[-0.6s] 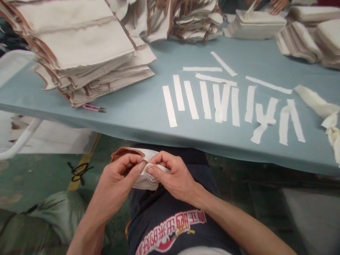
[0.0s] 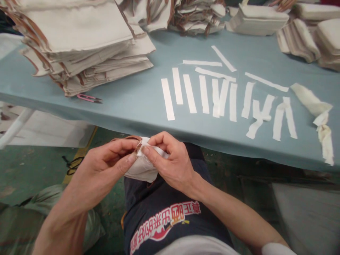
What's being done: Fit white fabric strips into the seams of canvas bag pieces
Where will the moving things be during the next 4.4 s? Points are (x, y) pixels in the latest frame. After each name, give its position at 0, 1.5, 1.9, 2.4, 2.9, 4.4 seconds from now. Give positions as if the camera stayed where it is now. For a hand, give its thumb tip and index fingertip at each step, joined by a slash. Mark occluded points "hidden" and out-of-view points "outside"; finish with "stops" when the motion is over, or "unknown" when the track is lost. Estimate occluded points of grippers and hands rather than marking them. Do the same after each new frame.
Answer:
canvas bag piece with brown lining: (141, 163) (135, 158) (133, 159) (135, 163) (144, 165) (162, 178)
white fabric strip: (151, 149) (144, 142) (143, 145) (142, 147) (145, 162) (165, 186)
left hand: (143, 155)/(144, 149) (136, 147)/(133, 137) (131, 147)/(132, 142) (127, 148)/(130, 146) (129, 152)/(134, 151) (141, 152)/(144, 149)
right hand: (139, 149)/(148, 152) (126, 137)/(138, 140) (126, 141)/(137, 145) (127, 144)/(139, 147) (123, 148)/(141, 146) (151, 153)/(164, 151)

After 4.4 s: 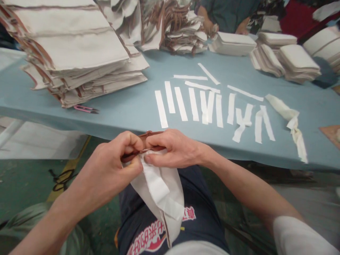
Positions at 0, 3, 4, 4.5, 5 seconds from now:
canvas bag piece with brown lining: (157, 181) (161, 183) (143, 186) (149, 200) (167, 179)
white fabric strip: (159, 188) (174, 208) (187, 225) (156, 225) (130, 225)
left hand: (138, 157)/(140, 155) (149, 159)/(142, 192) unknown
right hand: (147, 158)/(159, 156) (158, 176)/(165, 177) (161, 238)/(177, 212) (142, 148)/(135, 163) (180, 127)/(179, 141)

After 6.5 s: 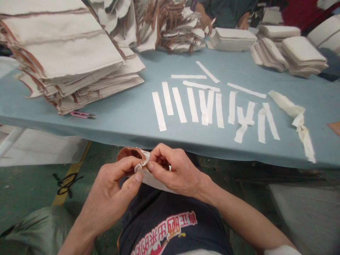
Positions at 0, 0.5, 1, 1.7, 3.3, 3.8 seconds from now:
canvas bag piece with brown lining: (148, 174) (138, 167) (134, 165) (146, 183) (140, 194) (146, 193)
left hand: (144, 169)/(147, 180) (138, 166)/(140, 173) (130, 167)/(136, 175) (132, 171)/(138, 180) (120, 171)/(129, 180) (133, 173)/(132, 183)
right hand: (145, 167)/(153, 167) (139, 166)/(146, 170) (136, 176)/(145, 175) (139, 166)/(145, 170) (135, 169)/(143, 168) (137, 176)/(147, 170)

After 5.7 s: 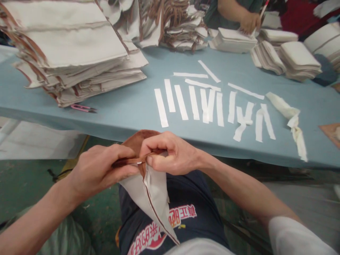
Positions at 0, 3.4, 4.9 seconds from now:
canvas bag piece with brown lining: (149, 184) (136, 160) (153, 169)
white fabric strip: (161, 108) (148, 126) (165, 158)
left hand: (143, 164)/(130, 160) (120, 153)/(123, 162) (152, 150)/(151, 165)
right hand: (153, 164)/(148, 168) (153, 104)/(156, 119) (166, 145)/(157, 153)

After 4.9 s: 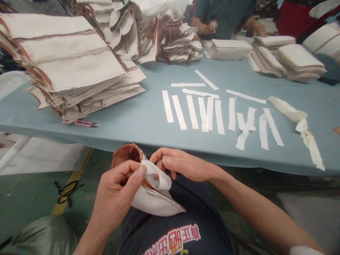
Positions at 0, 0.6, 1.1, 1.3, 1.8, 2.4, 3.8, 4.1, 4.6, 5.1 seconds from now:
canvas bag piece with brown lining: (146, 188) (140, 189) (135, 193) (135, 192) (124, 192) (121, 193) (133, 184) (128, 183) (125, 183) (125, 182)
white fabric strip: (158, 176) (146, 168) (141, 170) (141, 173) (136, 190) (141, 201) (138, 185) (135, 181) (134, 177) (135, 176)
left hand: (145, 167)/(145, 183) (136, 170)/(139, 188) (119, 169)/(135, 176) (94, 170)/(120, 172) (115, 188)/(110, 197) (112, 189)/(113, 197) (132, 180)/(134, 178) (128, 182)/(133, 178) (124, 183)/(129, 177) (126, 181)/(130, 175)
right hand: (155, 165)/(151, 169) (138, 179)/(134, 158) (120, 175)/(139, 171) (125, 172)/(141, 174) (124, 189)/(135, 192) (131, 204)/(139, 209) (135, 179)/(140, 185) (132, 174)/(137, 179) (125, 173)/(132, 179) (126, 169)/(132, 175)

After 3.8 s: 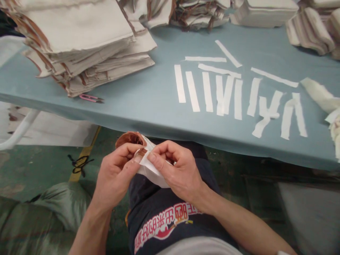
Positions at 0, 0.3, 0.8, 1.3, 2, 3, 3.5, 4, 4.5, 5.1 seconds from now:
canvas bag piece with brown lining: (144, 160) (140, 159) (136, 159) (137, 158) (137, 156) (137, 160) (143, 165) (151, 171) (151, 182) (147, 184)
white fabric strip: (150, 161) (146, 157) (146, 153) (147, 152) (148, 153) (142, 154) (146, 163) (149, 165) (152, 174) (150, 182)
left hand: (143, 156)/(144, 155) (140, 158)/(144, 155) (136, 158)/(140, 153) (138, 156)/(141, 151) (141, 153)/(141, 152) (133, 157)/(134, 157) (136, 156)/(139, 155) (138, 154)/(142, 151) (141, 163)/(138, 157) (141, 160)/(139, 159)
right hand: (147, 155)/(152, 162) (144, 150)/(149, 156) (137, 148)/(144, 155) (138, 144)/(144, 151) (140, 145)/(143, 153) (134, 157)/(143, 157) (136, 155)/(146, 158) (139, 148)/(150, 157) (143, 152)/(141, 149) (141, 152)/(139, 150)

